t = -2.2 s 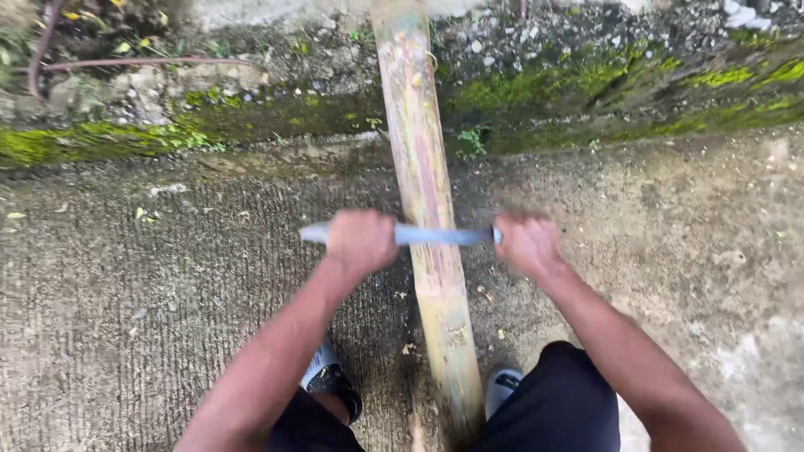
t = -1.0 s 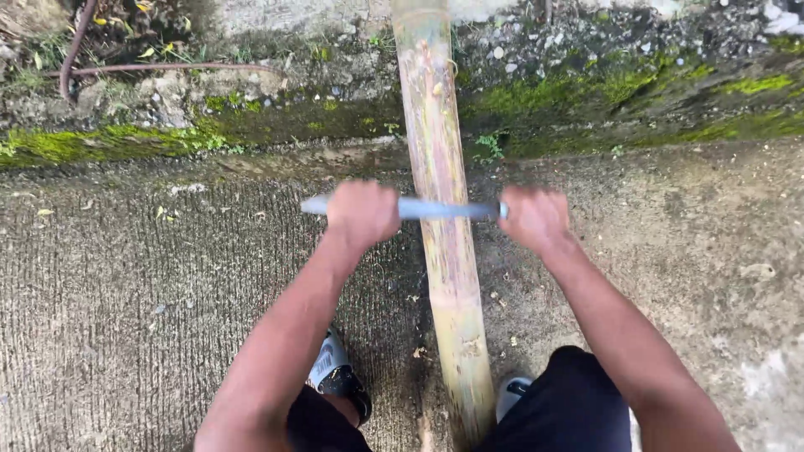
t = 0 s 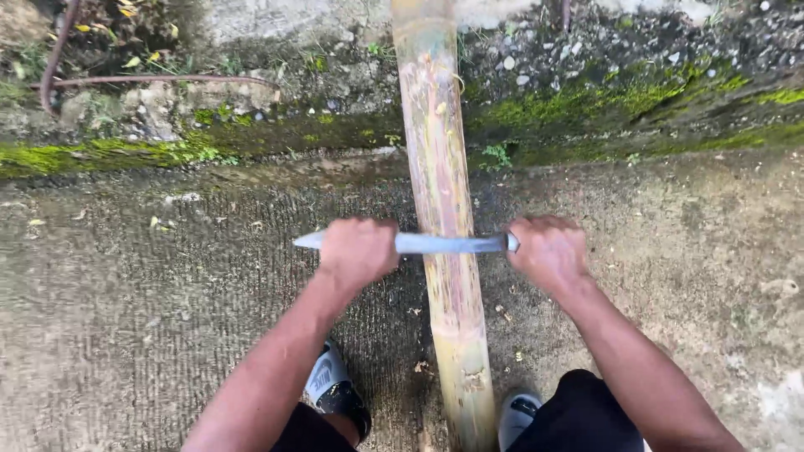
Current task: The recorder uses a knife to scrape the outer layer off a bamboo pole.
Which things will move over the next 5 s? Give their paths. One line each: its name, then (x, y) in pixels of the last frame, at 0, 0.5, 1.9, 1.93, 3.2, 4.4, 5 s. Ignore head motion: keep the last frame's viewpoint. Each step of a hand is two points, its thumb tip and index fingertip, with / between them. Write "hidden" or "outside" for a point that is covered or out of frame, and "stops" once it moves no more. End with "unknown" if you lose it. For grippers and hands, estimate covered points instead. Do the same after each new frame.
long steel knife: (435, 244) (424, 141) (456, 338) (454, 341) (454, 380) (457, 310) (460, 326)
left hand: (380, 240)/(379, 246) (374, 142)/(371, 145) (415, 352)/(407, 345) (414, 352)/(406, 346) (411, 378)/(404, 375) (409, 307)/(403, 302) (412, 330)/(404, 325)
right hand: (515, 221)/(526, 238) (506, 142)/(514, 148) (530, 320)/(538, 325) (530, 322)/(537, 325) (529, 369)/(535, 371) (526, 301)/(545, 311) (531, 318)/(546, 328)

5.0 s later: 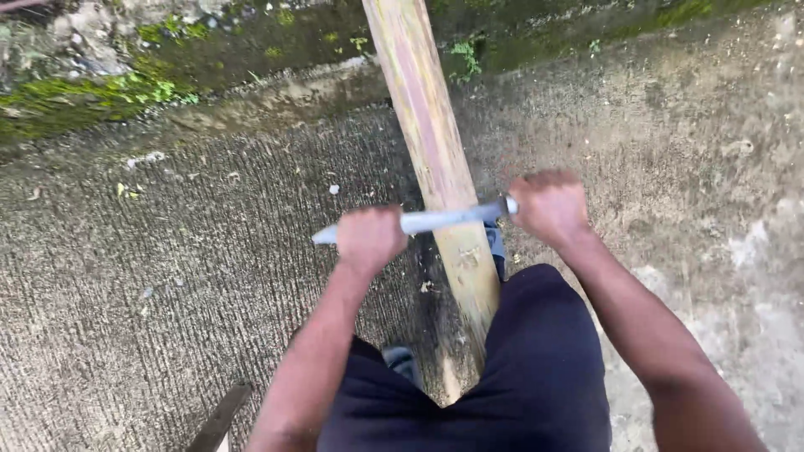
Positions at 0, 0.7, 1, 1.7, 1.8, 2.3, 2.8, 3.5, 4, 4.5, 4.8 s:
long steel knife: (443, 218) (438, 206) (448, 244) (454, 266) (441, 224) (448, 242) (442, 191) (445, 194) (451, 220) (440, 184) (446, 207)
left hand: (398, 231)/(389, 229) (391, 218)/(386, 216) (401, 250)/(397, 249) (403, 272)/(400, 271) (400, 243)/(394, 240) (397, 248)/(395, 245) (410, 210)/(384, 192) (429, 205)/(392, 207) (432, 239)/(394, 243) (425, 204)/(388, 207) (424, 216)/(388, 220)
right hand: (508, 197)/(523, 202) (512, 193)/(523, 197) (521, 238)/(529, 238) (512, 250)/(525, 249) (513, 219)/(523, 219) (525, 220)/(531, 227) (502, 199)/(513, 186) (467, 202)/(499, 202) (471, 215)/(504, 217) (462, 192)/(496, 191) (463, 203)/(495, 203)

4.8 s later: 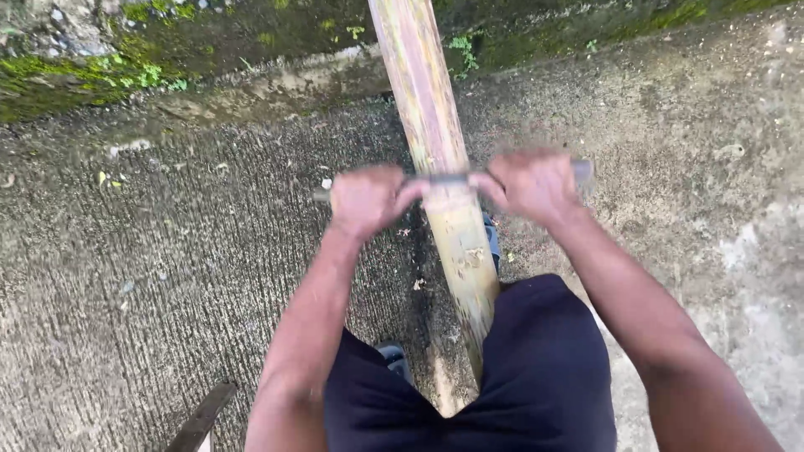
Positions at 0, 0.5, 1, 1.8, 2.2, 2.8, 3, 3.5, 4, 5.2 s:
long steel knife: (451, 178) (443, 151) (453, 188) (446, 163) (444, 148) (455, 204) (441, 141) (448, 175) (451, 202) (434, 112)
left hand: (428, 186)/(391, 191) (422, 164)/(385, 166) (426, 204)/(388, 211) (427, 176)/(387, 182) (432, 160)/(390, 165) (443, 210)/(407, 207) (436, 155)/(394, 156) (443, 179)/(406, 181) (445, 205)/(406, 205) (420, 117)/(377, 124)
right hand: (468, 174)/(501, 176) (462, 152)/(499, 155) (468, 188)/(508, 193) (468, 164)/(505, 168) (470, 150)/(504, 157) (483, 204)/(509, 206) (470, 144)/(501, 150) (477, 179)/(509, 187) (482, 202)/(506, 206) (459, 112)/(496, 120)

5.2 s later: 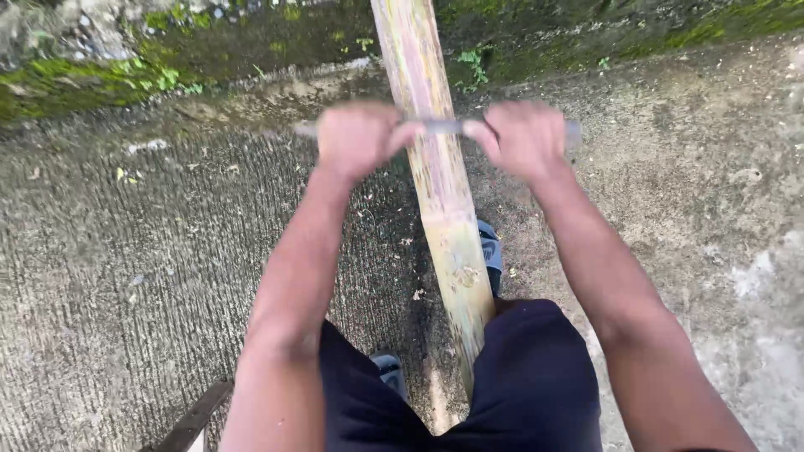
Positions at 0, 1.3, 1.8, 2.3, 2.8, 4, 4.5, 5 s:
long steel knife: (437, 127) (432, 85) (440, 126) (448, 203) (451, 209) (463, 255) (457, 218) (458, 201)
left hand: (423, 131)/(382, 137) (417, 95)/(376, 88) (419, 135)/(373, 143) (433, 213)/(400, 213) (443, 228)/(414, 220) (448, 265)/(417, 261) (442, 222)/(403, 221) (447, 211)/(407, 213)
right hand: (461, 127)/(499, 136) (459, 90)/(495, 95) (461, 131)/(504, 139) (476, 211)/(513, 220) (482, 221)/(511, 220) (496, 260)/(524, 264) (493, 221)/(519, 223) (494, 208)/(527, 217)

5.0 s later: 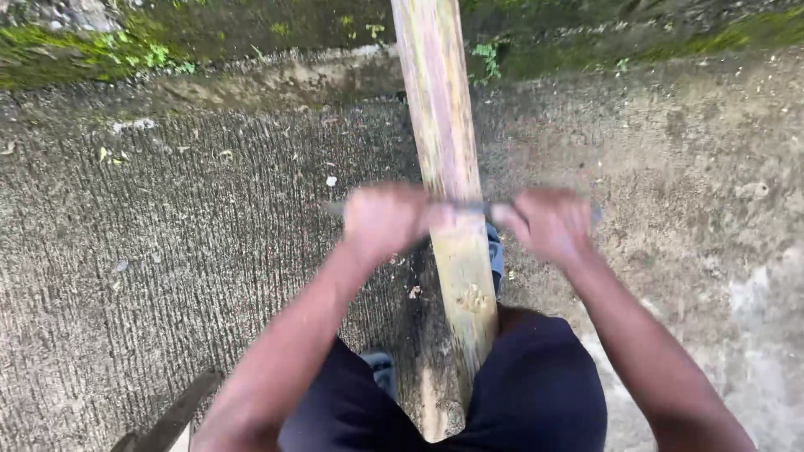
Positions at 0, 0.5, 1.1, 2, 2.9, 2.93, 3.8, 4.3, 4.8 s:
long steel knife: (462, 206) (439, 122) (433, 102) (464, 223) (451, 145) (447, 117) (450, 185) (438, 72) (447, 117)
left hand: (452, 216)/(411, 218) (443, 126)/(393, 128) (431, 109)/(385, 104) (457, 225)/(413, 226) (440, 140)/(392, 144) (437, 130)/(389, 136) (446, 194)/(401, 198) (443, 83)/(391, 74) (449, 121)/(403, 122)
right hand: (498, 213)/(531, 223) (483, 130)/(516, 146) (476, 113)/(503, 125) (500, 224)/(532, 230) (483, 137)/(519, 144) (481, 127)/(520, 135) (484, 191)/(522, 199) (487, 91)/(515, 103) (489, 128)/(522, 141)

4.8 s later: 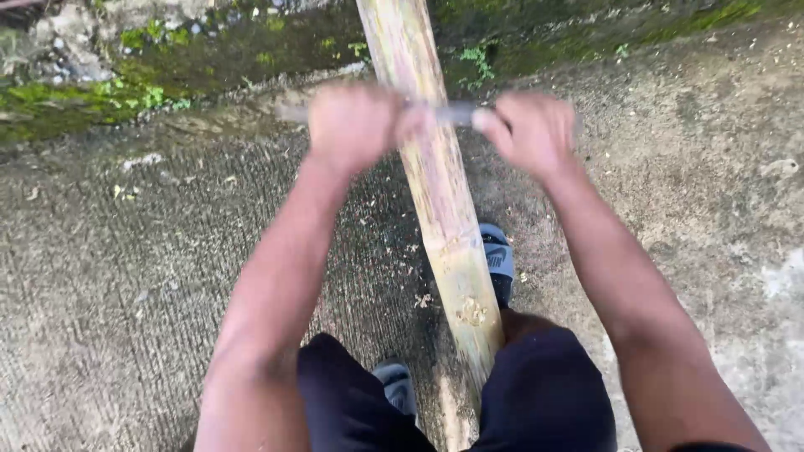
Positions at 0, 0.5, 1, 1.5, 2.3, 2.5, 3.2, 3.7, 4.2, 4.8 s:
long steel knife: (431, 113) (466, 271) (433, 118) (465, 244) (429, 135) (419, 83) (416, 59) (414, 79) (443, 147) (458, 216)
left hand: (431, 119)/(385, 123) (455, 278)/(416, 274) (437, 131)/(389, 128) (453, 254)/(413, 253) (431, 150)/(379, 151) (439, 93)/(383, 89) (434, 76)/(378, 78) (436, 101)/(382, 100) (454, 144)/(402, 152) (463, 222)/(426, 216)
right hand: (476, 121)/(513, 132) (500, 269)/(529, 265) (480, 123)/(505, 128) (499, 245)/(530, 248) (474, 142)/(504, 146) (481, 94)/(507, 106) (474, 78)/(501, 92) (473, 102)/(503, 115) (488, 141)/(501, 149) (501, 215)/(519, 219)

